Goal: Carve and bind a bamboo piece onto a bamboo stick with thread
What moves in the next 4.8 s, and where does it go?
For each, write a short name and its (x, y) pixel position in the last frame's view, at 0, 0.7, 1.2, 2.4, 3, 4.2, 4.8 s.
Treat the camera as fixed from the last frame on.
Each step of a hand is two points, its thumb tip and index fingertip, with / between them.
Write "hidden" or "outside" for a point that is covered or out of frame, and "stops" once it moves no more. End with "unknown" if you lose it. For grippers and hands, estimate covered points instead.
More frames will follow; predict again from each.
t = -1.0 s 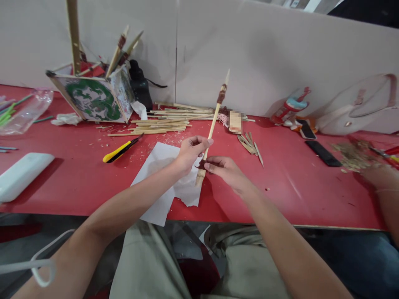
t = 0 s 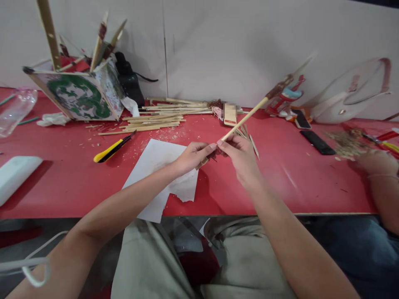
bamboo spear with brown thread bindings: (242, 122) (244, 125) (243, 128) (242, 126) (207, 145) (194, 157) (194, 163)
left hand: (218, 142)/(216, 157) (221, 147)/(217, 161) (216, 142)/(215, 157) (221, 151)/(218, 158) (192, 119)/(198, 126) (186, 117)/(191, 124) (197, 129)/(199, 131)
right hand: (217, 141)/(220, 144) (221, 138)/(225, 144) (223, 140)/(226, 144) (222, 141)/(226, 145) (203, 156)/(209, 161) (191, 171)/(196, 175) (199, 161)/(205, 167)

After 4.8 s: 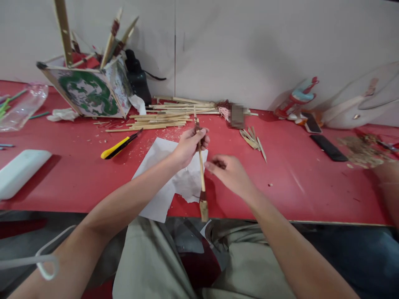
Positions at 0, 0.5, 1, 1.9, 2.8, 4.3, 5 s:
bamboo spear with brown thread bindings: (201, 164) (206, 182) (207, 186) (201, 187) stops
left hand: (206, 130)/(207, 132) (227, 147)/(220, 152) (224, 153)/(222, 152) (224, 149)/(224, 156) (221, 141)/(220, 151) (227, 148)/(218, 144) (228, 148)/(217, 145)
right hand: (206, 162)/(212, 169) (219, 144)/(219, 142) (226, 145)/(221, 147) (228, 144)/(227, 146) (227, 143)/(225, 146) (232, 139)/(227, 142) (229, 145)/(225, 145)

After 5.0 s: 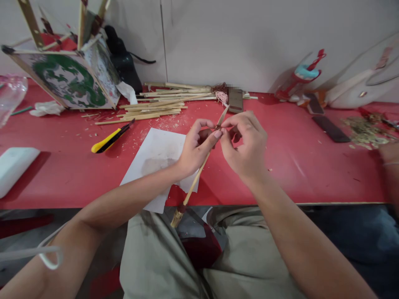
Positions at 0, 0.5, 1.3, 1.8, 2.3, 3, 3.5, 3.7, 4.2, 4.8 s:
bamboo spear with brown thread bindings: (199, 173) (198, 175) (205, 186) (205, 179) (200, 175) (220, 176) (222, 173) (221, 170) (219, 170) (219, 167)
left hand: (225, 131)/(213, 130) (225, 133)/(212, 131) (213, 139)/(213, 141) (213, 132)/(210, 134) (211, 130)/(209, 137) (215, 135)/(213, 141) (214, 136)/(212, 137) (212, 136)/(211, 136) (212, 135)/(211, 136) (215, 134)/(214, 137)
right hand: (225, 129)/(221, 129) (223, 128)/(220, 130) (216, 137)/(215, 140) (215, 135)/(217, 138) (210, 137)/(212, 137) (215, 138)/(214, 138) (216, 139)/(216, 138) (215, 136)/(217, 135) stops

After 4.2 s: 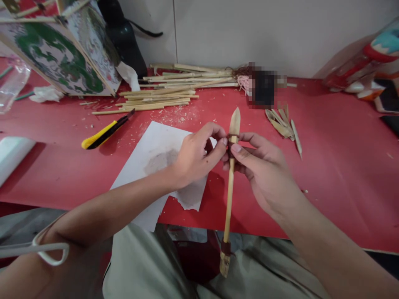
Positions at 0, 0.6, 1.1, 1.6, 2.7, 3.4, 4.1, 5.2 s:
bamboo spear with brown thread bindings: (230, 194) (231, 189) (234, 198) (248, 203) (249, 201) (242, 190) (242, 194) (224, 197)
left hand: (225, 141)/(223, 141) (230, 140)/(228, 143) (225, 140)/(223, 146) (226, 139)/(224, 146) (228, 138)/(224, 144) (229, 138)/(227, 143) (229, 144)/(232, 147) (232, 144)/(231, 147)
right hand: (229, 144)/(231, 140) (230, 143)/(231, 140) (226, 145)/(227, 142) (229, 144)/(226, 143) (231, 144)/(229, 141) (236, 141)/(234, 143) (239, 146)/(234, 148) (238, 148)/(237, 152)

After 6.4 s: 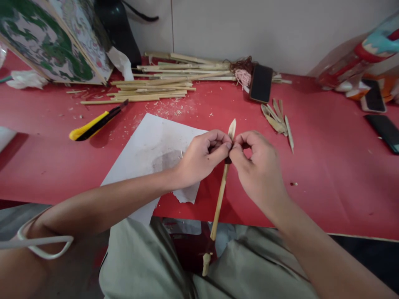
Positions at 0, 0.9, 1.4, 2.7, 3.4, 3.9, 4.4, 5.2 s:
bamboo spear with brown thread bindings: (220, 197) (215, 191) (225, 189) (211, 181) (205, 183) (201, 182) (195, 184) (197, 185)
left hand: (231, 144)/(230, 149) (239, 140)/(229, 146) (250, 152)/(236, 153) (233, 134)/(228, 149) (235, 138)/(234, 151) (233, 134)/(230, 151) (235, 132)/(225, 150) (236, 133)/(224, 141)
right hand: (234, 146)/(236, 151) (236, 141)/(238, 147) (239, 140)/(241, 143) (236, 135)/(234, 134) (240, 137)/(243, 141) (236, 137)/(238, 142) (232, 138)/(233, 142) (231, 141)/(234, 145)

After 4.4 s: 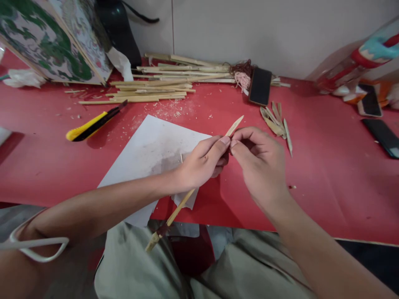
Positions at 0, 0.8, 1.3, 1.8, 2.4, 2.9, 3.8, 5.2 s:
bamboo spear with brown thread bindings: (194, 187) (195, 187) (196, 185) (196, 187) (197, 185) (199, 186) (199, 183) (185, 187)
left hand: (235, 134)/(224, 153) (235, 136)/(223, 144) (229, 139)/(223, 143) (232, 144)/(223, 147) (232, 134)/(217, 145) (234, 137)/(219, 147) (232, 134)/(227, 146) (205, 110)/(208, 118)
right hand: (231, 141)/(232, 145) (230, 144)/(233, 147) (238, 139)/(239, 142) (233, 142)/(231, 150) (235, 139)/(234, 141) (229, 146)/(225, 151) (230, 142)/(240, 152) (181, 180)/(185, 180)

